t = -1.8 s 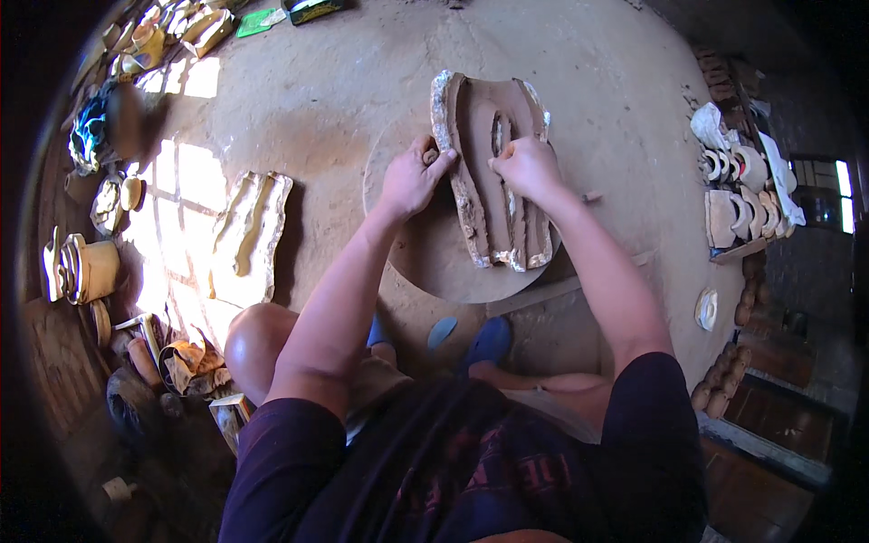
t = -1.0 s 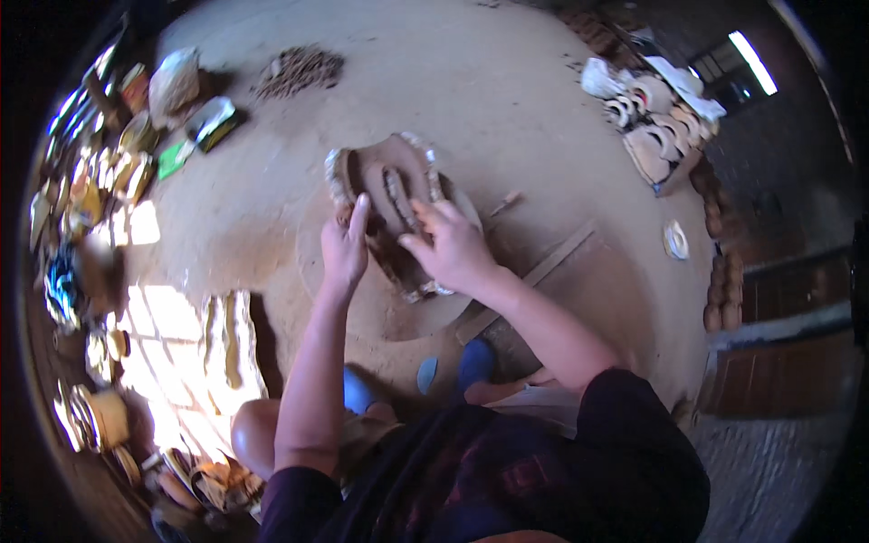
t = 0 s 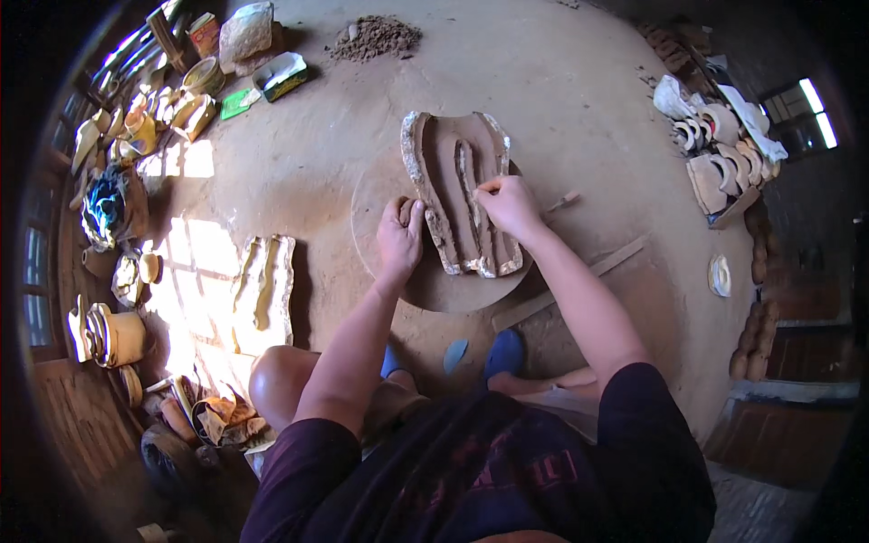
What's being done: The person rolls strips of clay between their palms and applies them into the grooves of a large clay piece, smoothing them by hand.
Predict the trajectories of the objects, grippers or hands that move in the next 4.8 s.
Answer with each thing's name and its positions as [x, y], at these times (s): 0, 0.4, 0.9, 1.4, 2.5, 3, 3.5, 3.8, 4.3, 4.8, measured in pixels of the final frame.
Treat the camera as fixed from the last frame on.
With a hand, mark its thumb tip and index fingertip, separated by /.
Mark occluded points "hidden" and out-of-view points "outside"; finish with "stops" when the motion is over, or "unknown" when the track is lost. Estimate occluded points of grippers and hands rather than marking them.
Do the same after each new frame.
clay-lined plaster mold: [462, 190] [457, 187] [456, 189] [455, 190] [472, 198] [466, 196] [457, 199] [462, 200] [468, 198] [475, 201]
small roll of clay: [406, 210] [414, 216] [415, 214] [415, 214] [415, 209] [412, 216] [416, 224] stops
left hand: [420, 204]/[409, 201] [426, 211]/[414, 205] [428, 208]/[413, 202] [429, 208]/[414, 202] [430, 205]/[417, 198] [427, 211]/[415, 204] [432, 219]/[416, 210] [438, 227]/[420, 215] stops
right hand: [477, 194]/[484, 195] [460, 191]/[469, 190] [466, 203]/[477, 208] [472, 222]/[480, 225] [482, 236]/[460, 207] [482, 279]/[458, 240] [481, 291]/[480, 289] [483, 297]/[482, 292] [485, 302]/[475, 255] [483, 293]/[470, 249]

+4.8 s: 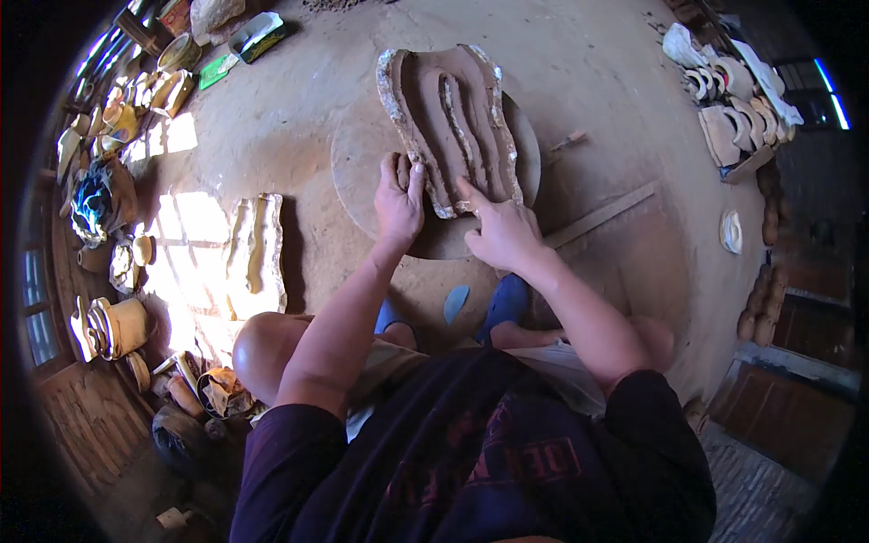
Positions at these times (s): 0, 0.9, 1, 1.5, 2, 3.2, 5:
clay-lined plaster mold: [454, 128] [375, 99] [375, 99] [375, 99] [375, 99] [375, 99] [382, 100]
small roll of clay: [403, 170] [422, 182] [422, 183] [393, 184] [396, 131] [311, 119] [324, 110]
left hand: [419, 166]/[399, 154] [436, 183]/[415, 168] [439, 182]/[418, 166] [402, 167]/[408, 169] [405, 116]/[415, 133] [319, 107]/[315, 110] [333, 110]/[333, 117]
right hand: [479, 236]/[463, 188] [411, 146]/[419, 128] [393, 127]/[398, 113] [374, 88]/[382, 76] [409, 139]/[413, 124] [385, 104]/[384, 104] [350, 124]/[361, 123]

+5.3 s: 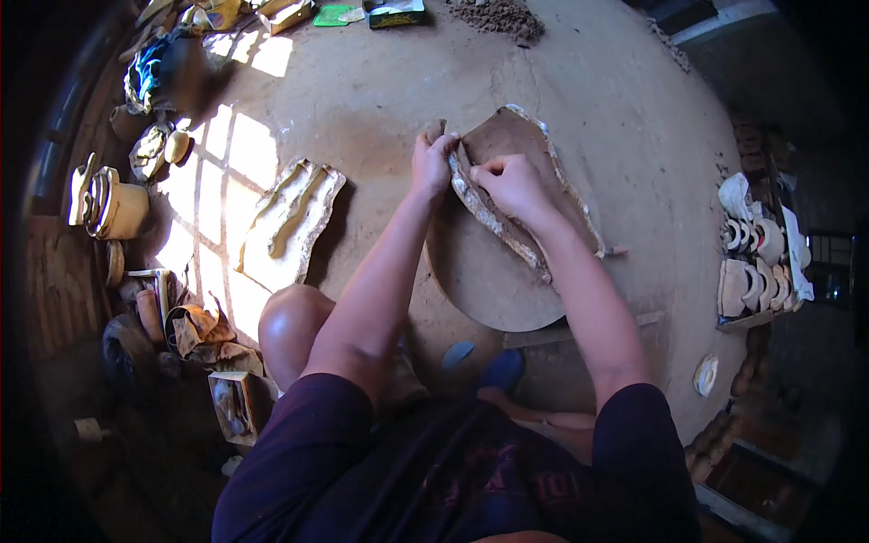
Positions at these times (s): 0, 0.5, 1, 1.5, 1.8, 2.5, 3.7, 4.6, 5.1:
clay-lined plaster mold: [523, 185] [524, 186] [519, 190] [523, 195] [533, 217] [533, 217] [523, 189] [533, 192] [526, 194]
small roll of clay: [434, 130] [435, 129] [432, 127] [431, 125] [496, 117] [510, 150] [443, 129] [450, 127] [443, 122]
left hand: [451, 134]/[442, 139] [452, 129]/[446, 132] [452, 129]/[442, 131] [447, 125]/[436, 131] [511, 110]/[515, 114] [505, 148]/[509, 153] [458, 127]/[449, 131] [470, 125]/[454, 129] [464, 123]/[449, 124]
right hand: [475, 175]/[478, 181] [485, 197]/[492, 187] [493, 206]/[496, 203] [518, 243]/[526, 238] [540, 150]/[542, 135] [511, 159]/[510, 141] [464, 150]/[475, 153] [491, 188]/[502, 181] [501, 210]/[508, 207]

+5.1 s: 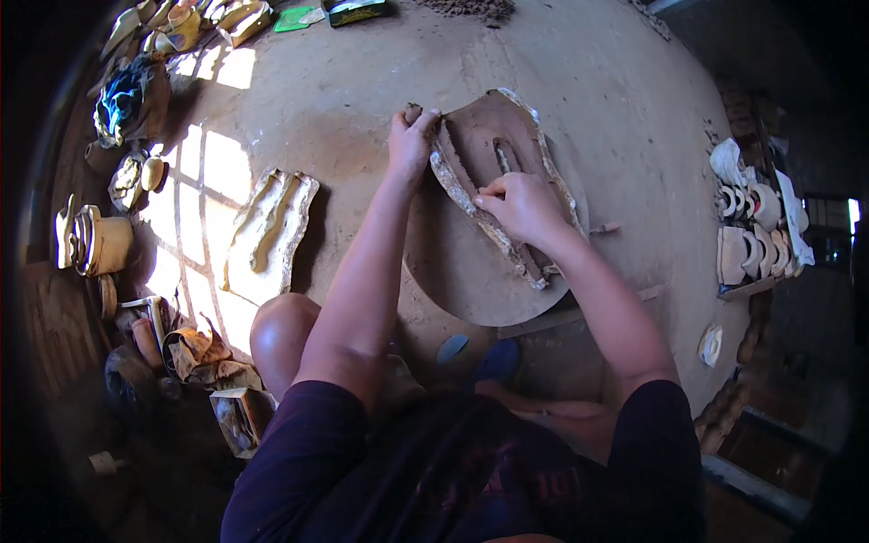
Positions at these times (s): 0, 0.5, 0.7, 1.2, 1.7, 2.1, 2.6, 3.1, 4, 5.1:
clay-lined plaster mold: [505, 179] [506, 179] [505, 178] [512, 185] [518, 186] [522, 187] [516, 182] [506, 196] [512, 251] [530, 229]
round turntable: [489, 247] [487, 248] [490, 247] [490, 246] [488, 246] [483, 243] [482, 239] [494, 241] [488, 226] [488, 226]
small roll of clay: [411, 113] [410, 111] [412, 110] [411, 110] [406, 109] [402, 108] [393, 127] [377, 184] [372, 243] hidden
left hand: [433, 111]/[419, 113] [433, 108]/[417, 110] [436, 107]/[419, 110] [439, 108]/[425, 110] [433, 106]/[420, 111] [428, 107]/[414, 110] [406, 122]/[403, 128] [382, 183]/[387, 182] [363, 222]/[372, 225] [490, 243]/[479, 215]
right hand: [479, 200]/[487, 195] [488, 214]/[495, 207] [493, 212]/[501, 207] [517, 245]/[524, 239] [524, 256]/[528, 248] [539, 283]/[543, 278] [515, 281]/[535, 250] [476, 267]/[485, 224] [435, 347]/[425, 328] [531, 179]/[521, 166]

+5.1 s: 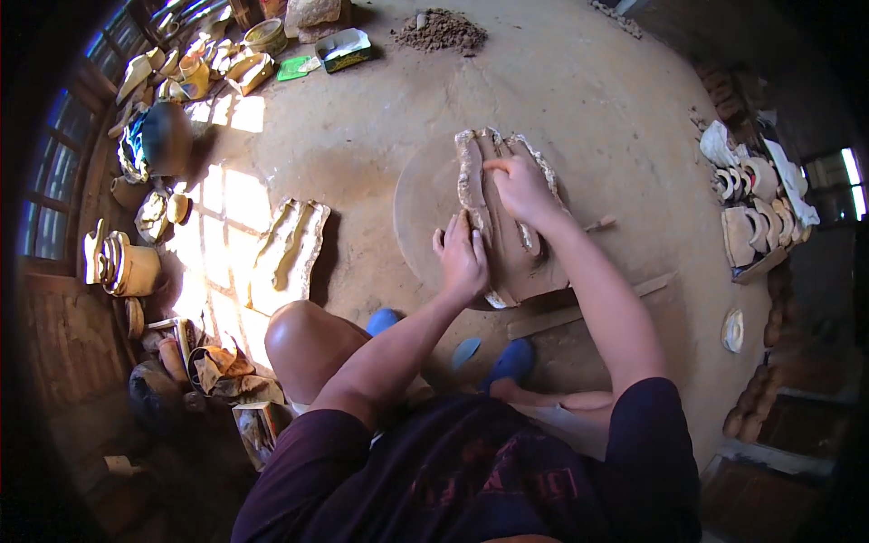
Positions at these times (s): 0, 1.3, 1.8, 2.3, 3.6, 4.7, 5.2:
left hand: [476, 234]/[464, 212] [489, 241]/[467, 214] [472, 237]/[465, 211] [476, 258]/[465, 231] [468, 256]/[460, 227] [476, 264]/[462, 232] [462, 258]/[451, 232]
right hand: [500, 171]/[491, 163] [499, 223]/[500, 204] [509, 274]/[512, 273] [497, 229]/[499, 223] [515, 249]/[518, 252] [489, 267]/[498, 270] [580, 334]/[576, 335]

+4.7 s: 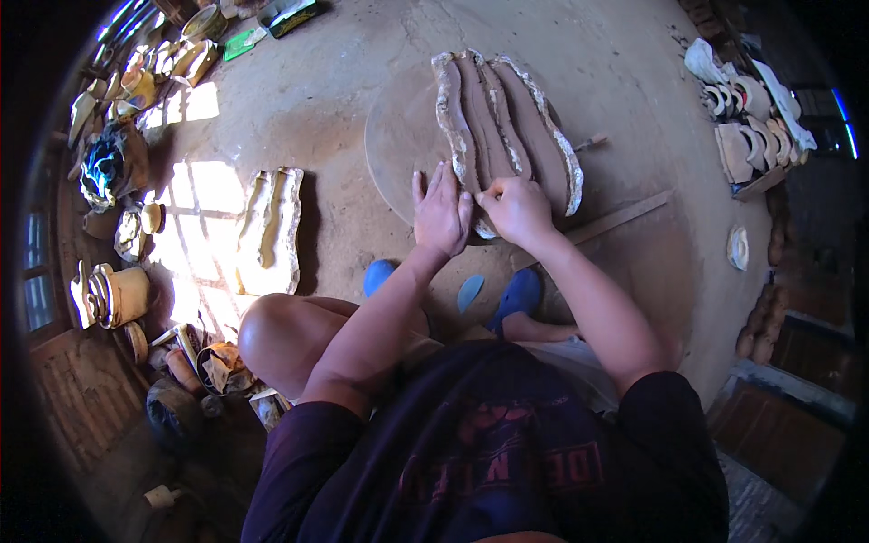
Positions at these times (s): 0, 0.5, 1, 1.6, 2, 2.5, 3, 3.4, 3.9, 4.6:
lump of wet clay: hidden hidden hidden hidden hidden [631, 482] [632, 474] [634, 469] [623, 469] [715, 388]
left hand: [466, 195]/[444, 164] [450, 192]/[432, 166] [427, 140]/[404, 113] [455, 27]/[442, 8] [452, 44]/[438, 23] [448, 40]/[431, 22] [374, 32]/[382, 12] [369, 52]/[391, 33] [391, 34]/[377, 18] [731, 296]/[717, 257]
right hand: [481, 196]/[491, 198] [593, 257]/[588, 259] [683, 397]/[683, 393] [521, 514]/[514, 519] [500, 517]/[495, 521] [626, 481]/[621, 493] [624, 472]/[620, 474] [624, 471]/[621, 475] [612, 470]/[610, 473] [727, 399]/[709, 388]

